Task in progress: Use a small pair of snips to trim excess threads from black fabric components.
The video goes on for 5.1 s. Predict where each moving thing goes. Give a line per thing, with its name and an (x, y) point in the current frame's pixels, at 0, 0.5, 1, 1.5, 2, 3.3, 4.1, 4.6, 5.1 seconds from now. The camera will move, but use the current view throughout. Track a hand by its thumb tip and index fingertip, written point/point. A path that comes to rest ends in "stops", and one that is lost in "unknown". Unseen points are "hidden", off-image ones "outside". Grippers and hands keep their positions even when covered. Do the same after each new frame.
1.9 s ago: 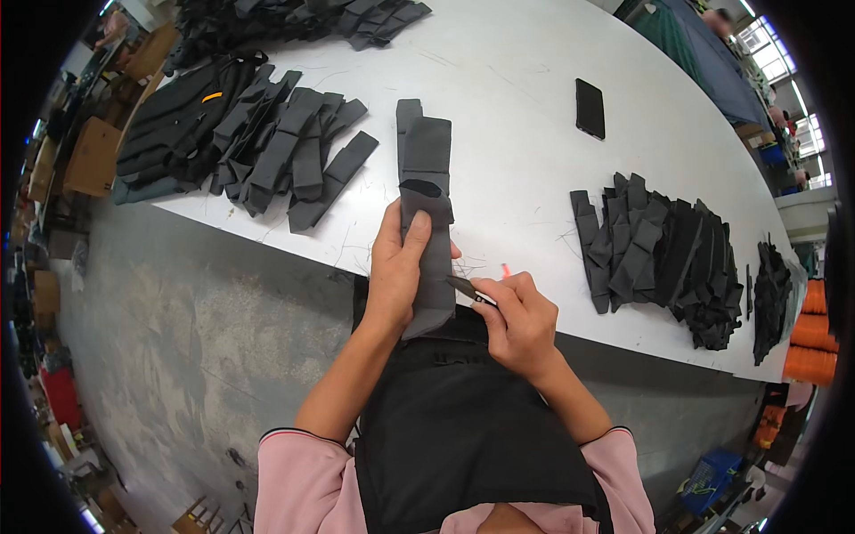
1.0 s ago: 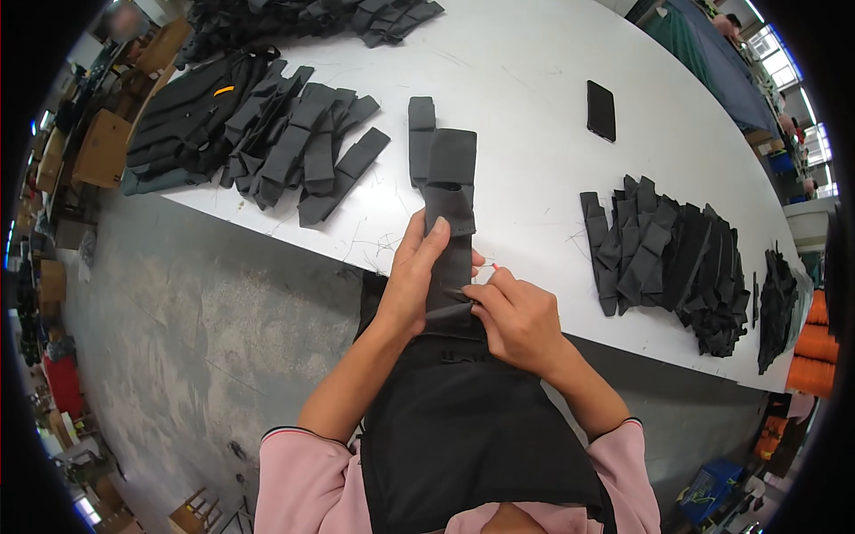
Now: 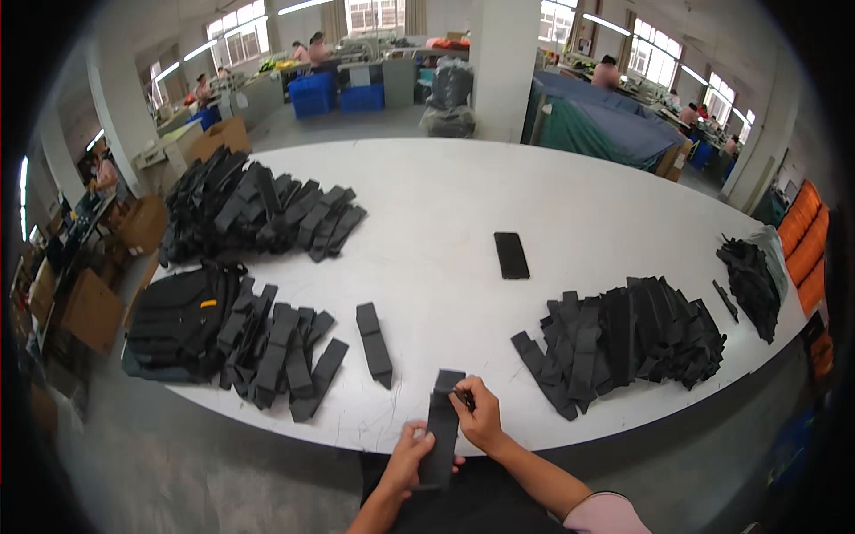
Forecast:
small thread snips with orange cord: (465, 398) (465, 395) (477, 410) (474, 422) (479, 422) (480, 392) (497, 391) (474, 409) (465, 414)
dark grey looped fabric strap: (442, 430) (441, 449) (432, 431) (438, 432) (439, 436) (450, 400) (432, 397) (429, 401) (429, 403)
left hand: (431, 435)/(432, 425) (460, 447)/(444, 418) (443, 435)/(440, 411) (450, 444)/(446, 418) (454, 457)/(445, 420) (463, 440)/(458, 406) (451, 440)/(436, 398) (446, 437)/(434, 396) (400, 412)/(433, 386)
right hand: (452, 395)/(457, 392) (449, 406)/(445, 408) (468, 415)/(471, 404) (472, 427)/(474, 414) (472, 427)/(477, 414) (462, 399)/(468, 387) (472, 408)/(476, 401) (466, 416)/(469, 403) (446, 417)/(445, 397)

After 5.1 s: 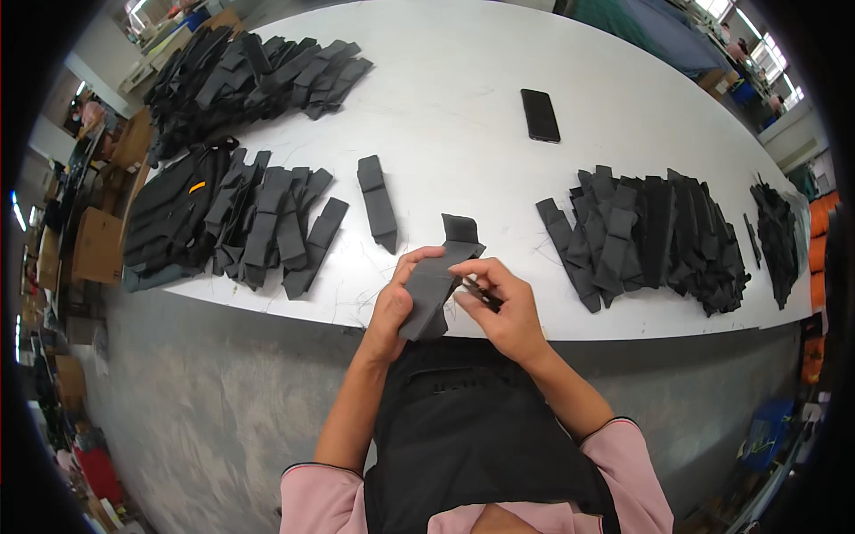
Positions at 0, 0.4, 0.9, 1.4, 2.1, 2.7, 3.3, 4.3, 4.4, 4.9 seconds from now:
small thread snips with orange cord: (481, 294) (496, 316) (489, 281) (495, 296) (491, 296) (495, 297) (496, 301) (488, 322) (483, 310) (509, 290)
dark grey looped fabric strap: (437, 278) (439, 280) (448, 293) (444, 287) (446, 287) (449, 289) (459, 292) (464, 309) (461, 307) (451, 303)
left hand: (399, 290)/(443, 255) (388, 283)/(440, 261) (447, 298)/(440, 290) (443, 291)/(439, 306) (452, 301)/(441, 311) (457, 304)/(445, 309) (461, 303)/(452, 315) (453, 291)/(460, 291) (451, 295)/(460, 295) (443, 283)/(454, 287)
right hand: (457, 297)/(458, 271) (460, 316)/(467, 286) (465, 292)/(468, 301) (493, 302)/(500, 285) (490, 302)/(493, 286) (495, 305)/(500, 289) (491, 305)/(493, 288) (467, 324)/(469, 306) (468, 314)/(474, 300) (492, 290)/(495, 279)

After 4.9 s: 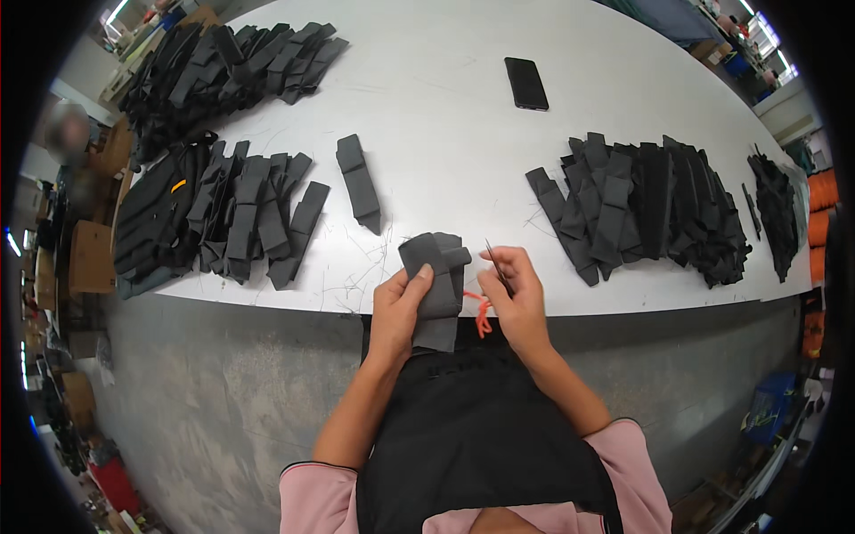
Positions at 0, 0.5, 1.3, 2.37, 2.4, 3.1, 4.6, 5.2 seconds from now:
small thread snips with orange cord: (500, 271) (487, 313) (470, 321) (467, 322) (467, 323) (492, 314) (568, 203) hidden
dark grey looped fabric strap: (438, 287) (429, 295) (428, 296) (434, 297) (434, 297) (435, 296) (333, 204) (293, 232)
dark grey looped fabric strap: (358, 183) (358, 183) (358, 183) (358, 183) (358, 183) (358, 183) (359, 174) (319, 186)
left hand: (428, 267)/(440, 270) (424, 268)/(436, 270) (427, 269)/(437, 274) (436, 270)/(447, 277) (436, 270)/(447, 277) (434, 271)/(446, 276) (343, 225)/(313, 175) (342, 221)/(346, 203)
right hand: (481, 272)/(483, 259) (475, 319)/(478, 298) (472, 327)/(472, 309) (471, 330)/(472, 310) (470, 331)/(472, 311) (487, 318)/(494, 300) (558, 201)/(553, 196) (545, 233)/(560, 211)

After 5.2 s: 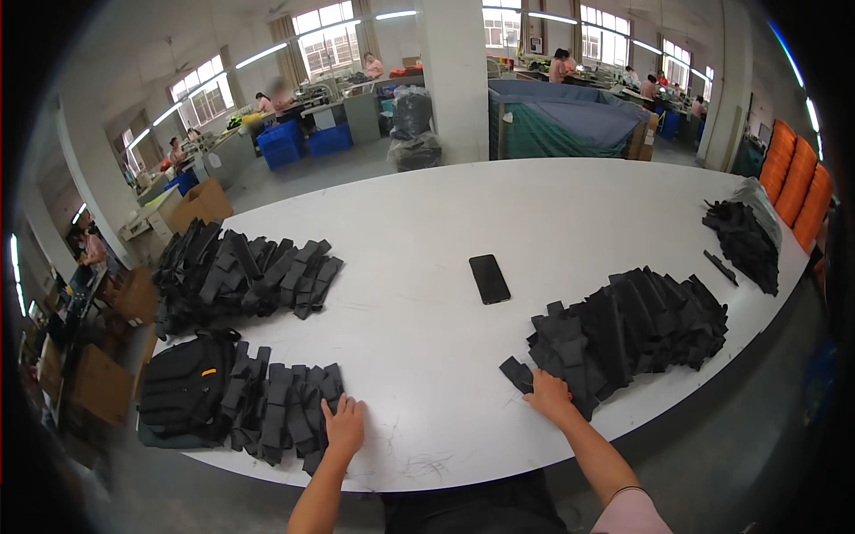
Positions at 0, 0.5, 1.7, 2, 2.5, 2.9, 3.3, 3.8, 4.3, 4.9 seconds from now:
small thread snips with orange cord: hidden hidden (531, 389) (524, 412) (498, 417) (473, 439) (473, 436) (496, 440) (467, 443) (458, 463)
dark grey looped fabric strap: (318, 427) (320, 446) stops
dark grey looped fabric strap: (335, 391) (341, 414) stops
dark grey looped fabric strap: (534, 388) (527, 392) (515, 407) (505, 415) (479, 444) (452, 466) (452, 460) (449, 454) (448, 461) (437, 475)
left hand: (357, 419)/(359, 404) (401, 424)/(400, 401) (514, 410)/(495, 386) (502, 419)/(490, 393) (469, 439)/(467, 424) (453, 467)/(438, 446) (432, 459)/(441, 445) (451, 458)/(439, 439) (433, 464)/(434, 447) (422, 455)/(436, 457)
right hand: (527, 400)/(537, 378) (523, 384)/(532, 375) (522, 395)/(516, 387) (508, 411)/(514, 391) (496, 430)/(488, 410) (463, 460)/(458, 438) (453, 452)/(451, 444) (474, 447)/(481, 431) (468, 448)/(458, 431) (461, 471)/(453, 452)

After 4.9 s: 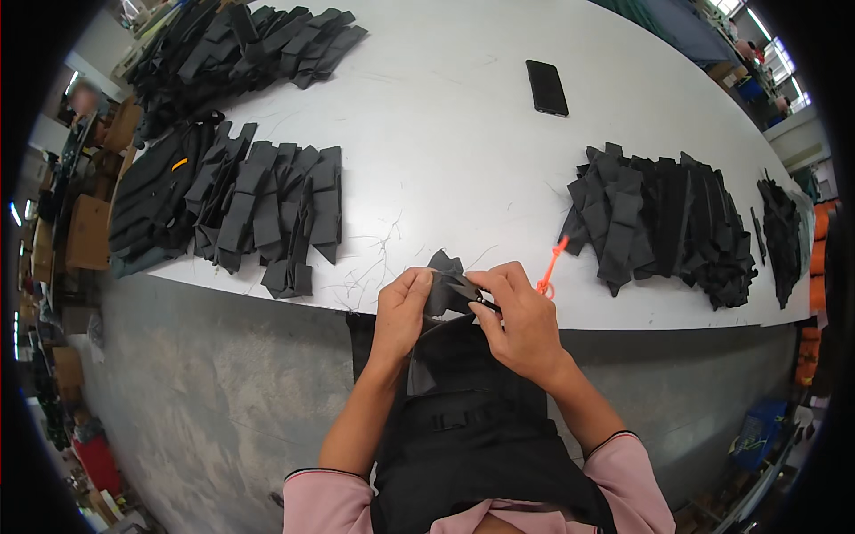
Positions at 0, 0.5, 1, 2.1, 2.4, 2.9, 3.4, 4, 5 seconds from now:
small thread snips with orange cord: (477, 295) (468, 293) (474, 302) (493, 303) (485, 353) (496, 309) (464, 300) (453, 316) (447, 307)
dark grey looped fabric strap: (441, 304) (443, 307) (439, 321) (444, 307) (452, 301) (461, 285) (425, 285) (413, 274) (406, 273)
left hand: (427, 270)/(444, 277) (429, 275)/(445, 283) (435, 280)/(451, 292) (431, 282)/(443, 289) (436, 280)/(445, 269) (448, 302)/(446, 272) (433, 324)/(410, 276) (428, 313)/(391, 265) (395, 269)/(418, 261)
right hand: (476, 307)/(476, 277) (472, 306)/(470, 282) (483, 303)/(474, 286) (487, 313)/(480, 282) (483, 333)/(473, 328) (481, 313)/(466, 291) (468, 318)/(456, 283) (462, 333)/(459, 304) (448, 321)/(448, 305)

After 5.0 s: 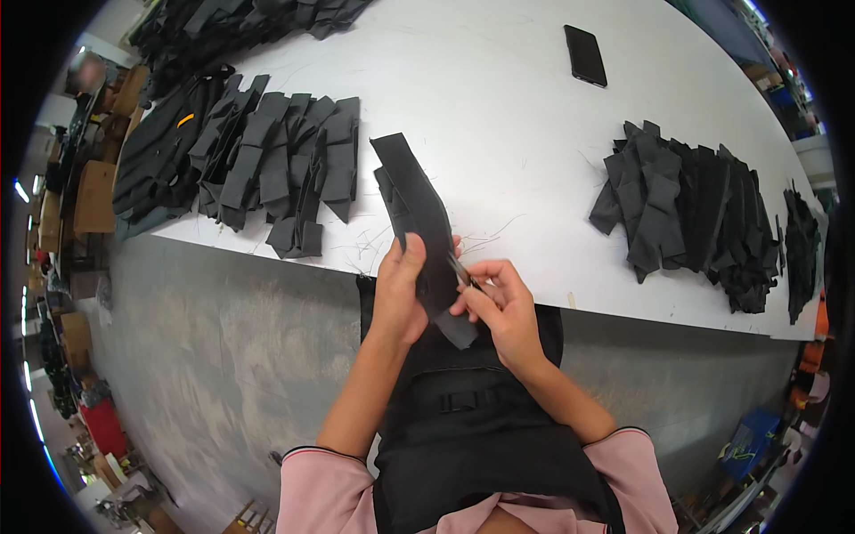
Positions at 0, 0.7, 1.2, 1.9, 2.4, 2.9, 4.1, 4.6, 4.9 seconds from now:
small thread snips with orange cord: (466, 278) (468, 314) (478, 293) (480, 296) (491, 280) (487, 288) (449, 311) (464, 313) (472, 320)
dark grey looped fabric strap: (422, 238) (421, 239) (421, 241) (422, 250) (426, 256) (432, 261) (431, 267) (433, 270) (438, 262)
right hand: (466, 293)/(467, 275) (473, 318)/(472, 303) (476, 300)/(479, 280) (479, 301)/(484, 285) (485, 293)/(489, 269) (495, 294)/(495, 280) (449, 319)/(449, 299) (458, 326)/(464, 299) (456, 324)/(459, 294)

